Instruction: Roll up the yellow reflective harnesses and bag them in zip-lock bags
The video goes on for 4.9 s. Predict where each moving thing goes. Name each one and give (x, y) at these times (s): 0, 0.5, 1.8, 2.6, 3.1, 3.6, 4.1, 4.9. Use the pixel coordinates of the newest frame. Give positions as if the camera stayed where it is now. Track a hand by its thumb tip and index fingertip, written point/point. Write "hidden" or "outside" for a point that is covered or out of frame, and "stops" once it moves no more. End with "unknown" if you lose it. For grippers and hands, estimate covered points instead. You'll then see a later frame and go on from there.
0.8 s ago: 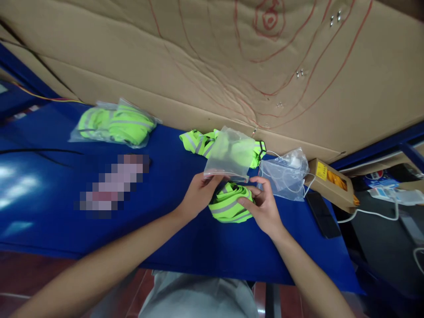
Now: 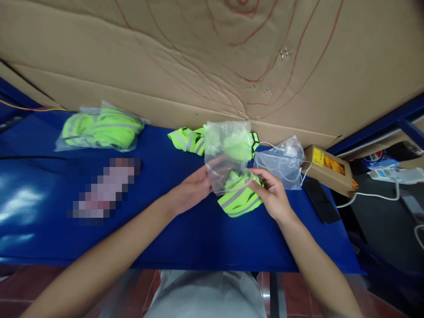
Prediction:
yellow reflective harness: (240, 194) (240, 194) (224, 186) (227, 187) (227, 186) (224, 187) (221, 181) (219, 178)
clear zip-lock bag: (227, 154) (218, 157) (193, 147) (198, 162) (203, 159) (201, 157) (200, 153) (217, 176)
left hand: (214, 186)/(229, 160) (230, 188)/(227, 168) (222, 178)/(213, 164) (235, 198)/(236, 180) (238, 198)/(235, 179) (232, 190)/(231, 176) (222, 176)/(224, 169) (245, 209)/(247, 206)
right hand: (245, 182)/(245, 174) (232, 191)/(238, 170) (227, 184)/(232, 174) (235, 189)/(230, 176) (238, 183)/(242, 183) (231, 188)/(242, 186) (224, 199)/(234, 175) (229, 184)/(236, 180)

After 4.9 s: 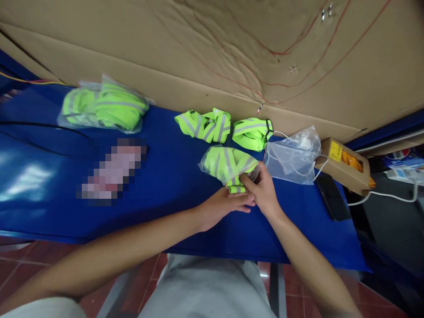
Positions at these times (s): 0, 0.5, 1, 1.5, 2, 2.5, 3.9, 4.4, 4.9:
yellow reflective harness: (229, 167) (234, 168) (240, 169) (235, 173) (236, 174) (241, 198) (241, 227) (237, 208) (228, 206)
clear zip-lock bag: (227, 165) (231, 165) (236, 168) (233, 171) (234, 174) (241, 195) (242, 221) (238, 205) (229, 202)
left hand: (258, 202)/(258, 199) (236, 187)/(251, 158) (245, 190)/(247, 155) (238, 190)/(253, 163) (244, 200)/(255, 169) (246, 188)/(250, 167) (245, 197)/(256, 205) (232, 171)/(241, 178) (224, 166)/(231, 176)
right hand: (239, 174)/(247, 171) (237, 190)/(245, 164) (242, 175)/(250, 167) (237, 185)/(251, 170) (244, 177)/(248, 177) (261, 195)/(264, 169) (272, 208)/(274, 210) (265, 185)/(261, 175) (256, 186)/(260, 192)

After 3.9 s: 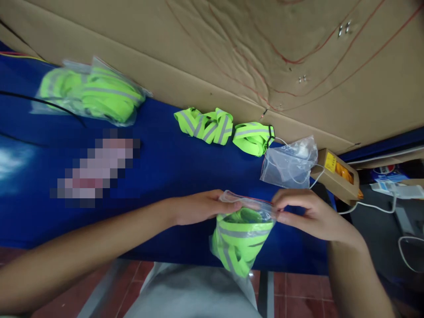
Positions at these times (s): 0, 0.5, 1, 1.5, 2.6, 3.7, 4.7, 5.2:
yellow reflective harness: (240, 238) (235, 223) (223, 223) (225, 224) (225, 232) (227, 247) (227, 251) (229, 243)
clear zip-lock bag: (242, 231) (236, 219) (224, 219) (226, 219) (225, 228) (226, 244) (226, 248) (228, 241)
left hand: (248, 208)/(256, 214) (233, 177)/(240, 184) (224, 171)/(230, 182) (238, 191)/(234, 182) (233, 187)/(236, 189) (235, 198)/(245, 198) (236, 205)/(235, 209) (234, 194)/(235, 204)
right hand: (273, 219)/(275, 221) (264, 192)/(260, 181) (256, 193)/(259, 199) (254, 194)/(257, 199) (251, 201)/(254, 206) (245, 209)/(247, 210) (239, 210)/(238, 210) (240, 203)/(246, 210)

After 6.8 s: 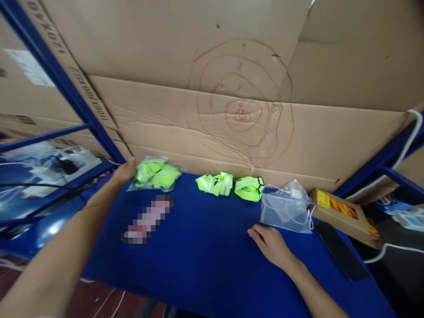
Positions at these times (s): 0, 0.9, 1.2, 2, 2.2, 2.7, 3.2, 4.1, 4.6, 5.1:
yellow reflective harness: (215, 184) (218, 193) (239, 239) (235, 238) (232, 245) (222, 238) (220, 235) (228, 236) (225, 228) (221, 223)
left hand: (156, 159)/(155, 156) (234, 208)/(233, 188) (243, 270)/(253, 218) (229, 229)/(233, 208) (223, 224)/(235, 210) (218, 259)/(225, 240) (233, 248)/(233, 223) (226, 240)/(234, 224) (236, 238)/(243, 221) (263, 247)/(263, 238)
right hand: (250, 231)/(254, 241) (261, 221)/(260, 214) (242, 246)/(247, 213) (229, 291)/(224, 255) (244, 268)/(233, 253) (237, 252)/(234, 224) (246, 253)/(245, 217) (296, 271)/(304, 259) (275, 270)/(279, 246) (274, 262)/(290, 254)

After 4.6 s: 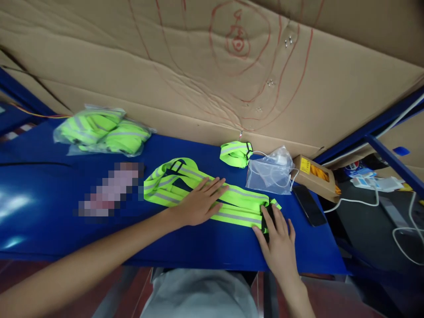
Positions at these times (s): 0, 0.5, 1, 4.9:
yellow reflective harness: (209, 194) (205, 190) (201, 190) hidden
left hand: (221, 204)/(228, 188) (246, 210)/(247, 201) (261, 214)/(269, 201) unknown
right hand: (256, 227)/(262, 208) (257, 221)/(270, 213) (263, 223)/(270, 199) unknown

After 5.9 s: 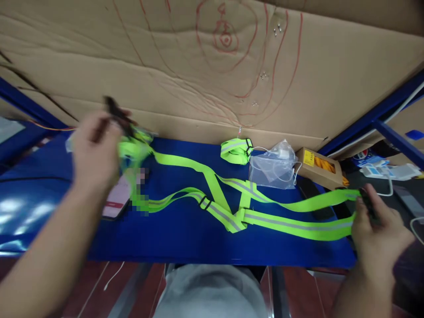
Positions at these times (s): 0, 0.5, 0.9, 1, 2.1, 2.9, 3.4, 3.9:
yellow reflective harness: (225, 203) (222, 213) (223, 215) (223, 215) (234, 196) (223, 209) (227, 204) (220, 207)
left hand: (148, 130)/(136, 121) (235, 191)/(233, 181) (236, 195)/(234, 185) (237, 197)/(237, 186) (241, 169)/(247, 179) (240, 200)/(242, 195) (240, 210)/(244, 207) (238, 207)/(243, 209)
right hand: (354, 202)/(368, 188) (259, 189)/(247, 172) (256, 190)/(247, 172) (255, 191)/(246, 172) (264, 145)/(250, 154) (218, 180)/(216, 172) (223, 167)/(231, 169) (224, 174)/(224, 165)

